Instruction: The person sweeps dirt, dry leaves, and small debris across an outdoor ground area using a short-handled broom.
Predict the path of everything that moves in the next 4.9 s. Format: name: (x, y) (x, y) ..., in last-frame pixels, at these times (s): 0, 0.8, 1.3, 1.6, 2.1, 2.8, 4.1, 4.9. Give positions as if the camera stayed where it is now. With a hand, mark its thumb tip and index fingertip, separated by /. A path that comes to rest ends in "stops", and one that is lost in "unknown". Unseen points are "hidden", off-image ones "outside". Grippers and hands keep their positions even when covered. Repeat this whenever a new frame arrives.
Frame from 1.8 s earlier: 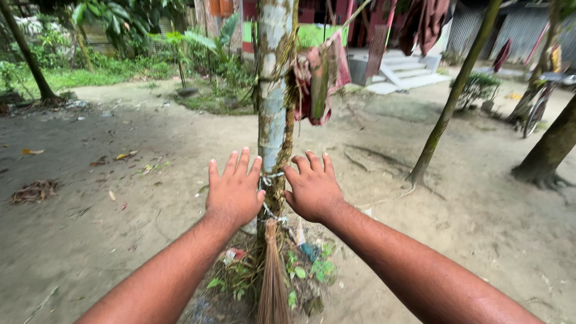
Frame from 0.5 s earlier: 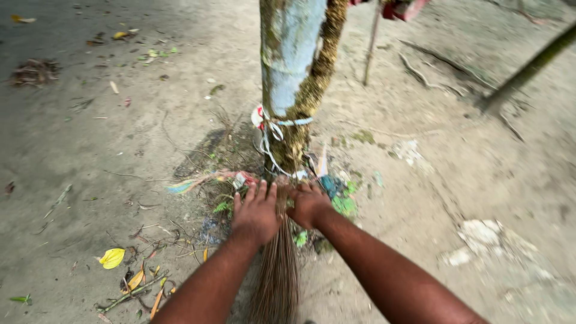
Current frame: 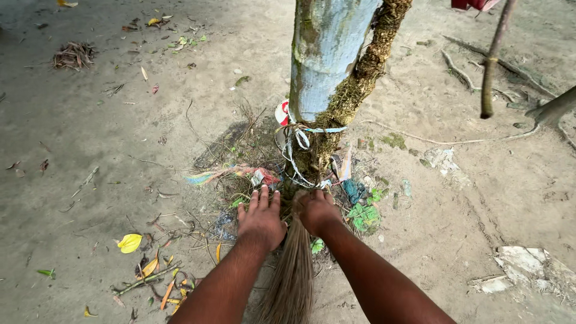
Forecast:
short stick broom: (293, 257) (266, 266) (174, 315) outside outside hidden outside outside
left hand: (284, 222)/(275, 190) (264, 239)/(258, 173) (221, 280)/(201, 171) outside/(186, 243) outside unknown
right hand: (299, 211)/(304, 200) (263, 220)/(267, 191) (186, 266)/(219, 202) outside/(163, 253) unknown

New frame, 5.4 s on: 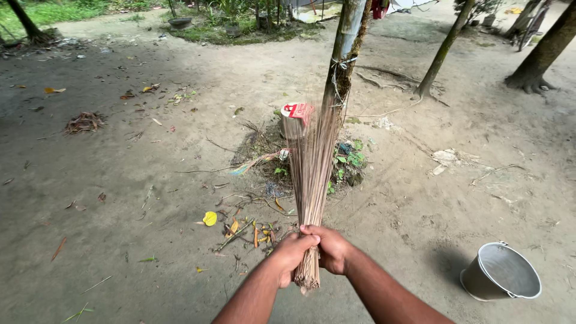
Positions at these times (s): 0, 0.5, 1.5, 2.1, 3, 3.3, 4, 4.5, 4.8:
short stick broom: (311, 193) (303, 211) (314, 286) (275, 262) (264, 240) (306, 239) (299, 207) (291, 213) (285, 204)
pile of dry leaves and twigs: (245, 231) (245, 231) (245, 231) (236, 218) (226, 223) stops
left hand: (316, 238)/(313, 240) (313, 247)/(317, 257) outside (303, 309)/(293, 309) (293, 289)/(278, 288) (307, 275)/(307, 276) (318, 233)/(317, 232) (308, 230)/(310, 234) (306, 230)/(297, 232)
right hand: (303, 227)/(298, 234) (307, 233)/(294, 250) (315, 314)/outside (291, 295)/(298, 291) (283, 274)/(290, 268) (301, 265)/(316, 267) (311, 228)/(316, 228) (303, 223)/(299, 228) (299, 220)/(302, 219)

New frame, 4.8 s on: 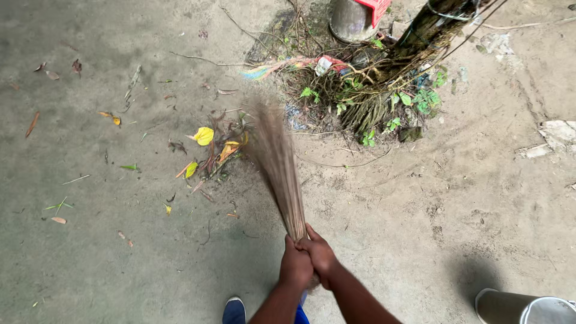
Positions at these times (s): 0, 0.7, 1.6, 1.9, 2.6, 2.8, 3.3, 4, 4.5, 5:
short stick broom: (288, 193) (272, 202) (193, 221) (211, 282) (214, 272) (230, 319) outside (173, 321) outside outside
pile of dry leaves and twigs: (217, 151) (217, 151) (205, 147) (197, 141) stops
left hand: (305, 245)/(294, 236) (284, 232)/(287, 231) (215, 284)/(202, 268) outside outside/(206, 319) outside outside outside outside outside
right hand: (297, 243)/(306, 224) (276, 228)/(273, 230) (196, 284)/(217, 257) outside outside/(220, 317) outside outside outside outside outside

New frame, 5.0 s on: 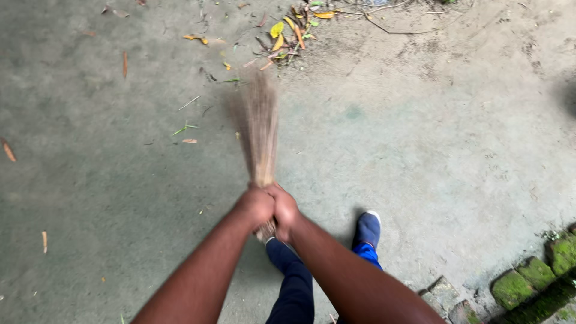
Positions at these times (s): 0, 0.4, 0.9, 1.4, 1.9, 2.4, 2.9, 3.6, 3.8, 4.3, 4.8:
short stick broom: (261, 153) (246, 207) (225, 187) (159, 195) (180, 282) (203, 194) (199, 300) outside outside outside outside
left hand: (271, 202)/(267, 198) (239, 238)/(243, 238) (231, 240)/(226, 235) (163, 241)/(170, 244) (203, 279)/(226, 262) (245, 219)/(257, 217) (237, 283)/(246, 278) outside outside outside outside
right hand: (263, 188)/(252, 191) (229, 233)/(214, 255) (224, 238)/(216, 236) (186, 238)/(184, 231) (215, 299)/(220, 287) (251, 241)/(248, 220) (241, 296)/(251, 278) outside/(213, 313) outside outside outside

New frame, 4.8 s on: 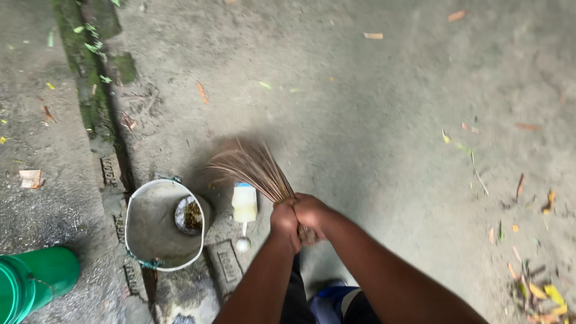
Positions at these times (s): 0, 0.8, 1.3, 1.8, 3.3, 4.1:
short stick broom: (268, 182) (271, 143) (245, 139) (293, 71) (370, 89) (230, 73)
left hand: (292, 200)/(299, 201) (304, 162)/(291, 170) (286, 151)/(276, 160) (306, 111)/(290, 107) (358, 133)/(352, 124) (247, 104)/(236, 113)
right hand: (287, 208)/(281, 208) (300, 168)/(296, 162) (282, 157)/(276, 154) (297, 113)/(306, 102) (353, 140)/(363, 134) (245, 119)/(250, 109)

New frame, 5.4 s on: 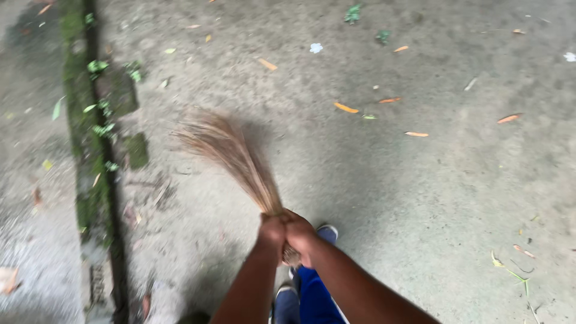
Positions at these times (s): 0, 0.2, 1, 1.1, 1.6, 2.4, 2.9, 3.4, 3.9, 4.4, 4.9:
short stick broom: (256, 182) (328, 166) (330, 127) (349, 126) (217, 90) (202, 49) (230, 42) (135, 35) (164, 16) (274, 9) (282, 2)
left hand: (282, 220)/(281, 216) (339, 220)/(329, 214) (346, 173)/(337, 171) (351, 166)/(344, 161) (256, 138)/(238, 145) (224, 96)/(209, 99) (215, 86)/(213, 87) (169, 59)/(179, 71) (190, 52)/(180, 62) (258, 47)/(257, 49) (285, 37)/(283, 49)
right hand: (277, 223)/(269, 219) (336, 225)/(327, 215) (342, 178)/(331, 167) (346, 179)/(351, 167) (254, 141)/(256, 133) (222, 109)/(229, 96) (208, 88)/(231, 84) (167, 67)/(164, 72) (186, 59)/(191, 54) (256, 38)/(263, 41) (283, 30)/(281, 34)

